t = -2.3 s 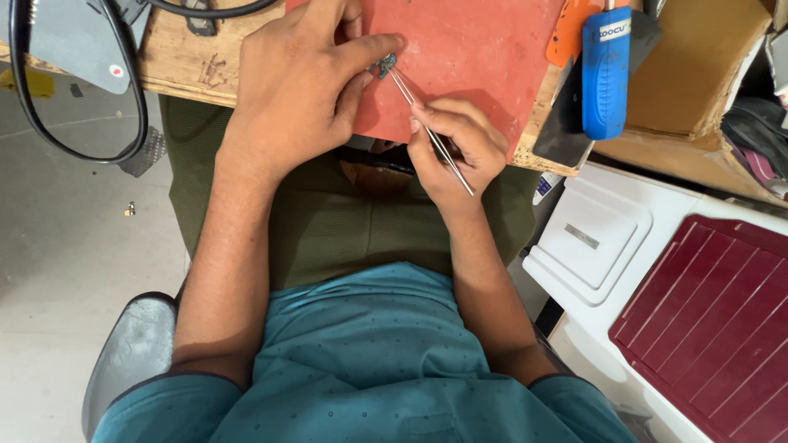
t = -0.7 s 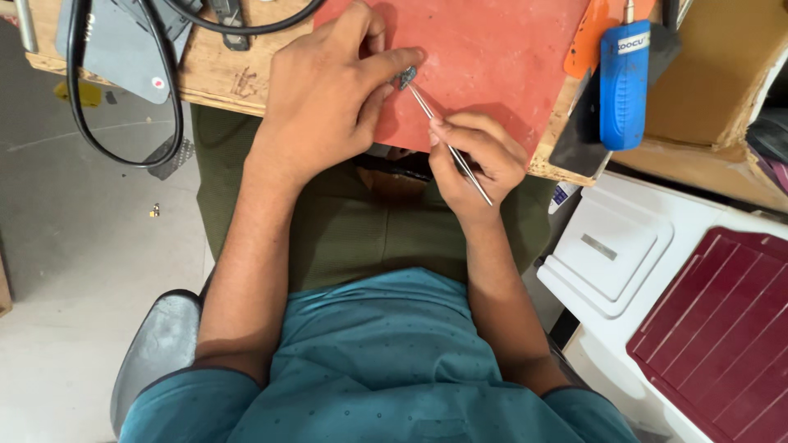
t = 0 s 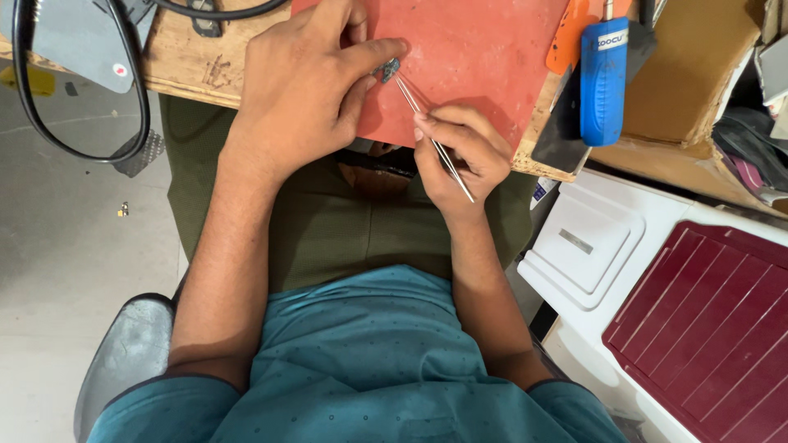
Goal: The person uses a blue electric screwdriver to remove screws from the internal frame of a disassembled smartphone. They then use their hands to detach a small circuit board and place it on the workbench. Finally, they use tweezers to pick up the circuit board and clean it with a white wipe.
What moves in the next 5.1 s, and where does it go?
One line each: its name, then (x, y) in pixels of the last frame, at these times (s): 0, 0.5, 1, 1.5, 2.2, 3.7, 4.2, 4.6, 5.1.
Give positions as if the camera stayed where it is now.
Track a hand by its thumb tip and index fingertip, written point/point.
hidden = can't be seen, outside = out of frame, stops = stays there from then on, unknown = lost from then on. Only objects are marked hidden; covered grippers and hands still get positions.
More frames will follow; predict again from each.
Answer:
metal tweezers: (435, 140) (434, 140) (433, 138) (432, 139) (453, 138) hidden hidden hidden (543, 88)
left hand: (360, 82)/(394, 52) (361, 86)/(392, 55) (361, 86)/(394, 52) (363, 87)/(394, 52) (365, 90)/(392, 53) (364, 96)/(397, 53) stops
right hand: (422, 127)/(421, 117) (421, 127)/(423, 119) (421, 123)/(422, 118) (419, 126)/(423, 119) (434, 125)/(440, 106) unknown

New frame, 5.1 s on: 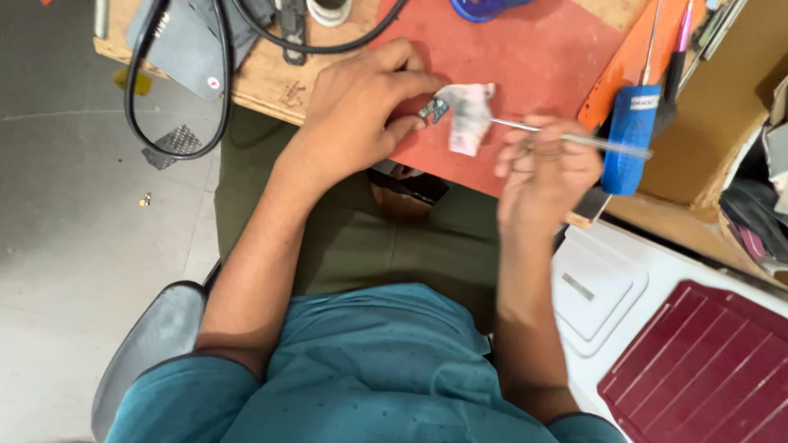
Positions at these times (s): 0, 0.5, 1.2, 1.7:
metal tweezers: (571, 138) (474, 168) (459, 181) (460, 176)
stained white wipe: (467, 114) (445, 119) stops
right hand: (551, 127)/(536, 123) (456, 150)/(460, 134) (439, 155)/(445, 142) (441, 150)/(446, 137)

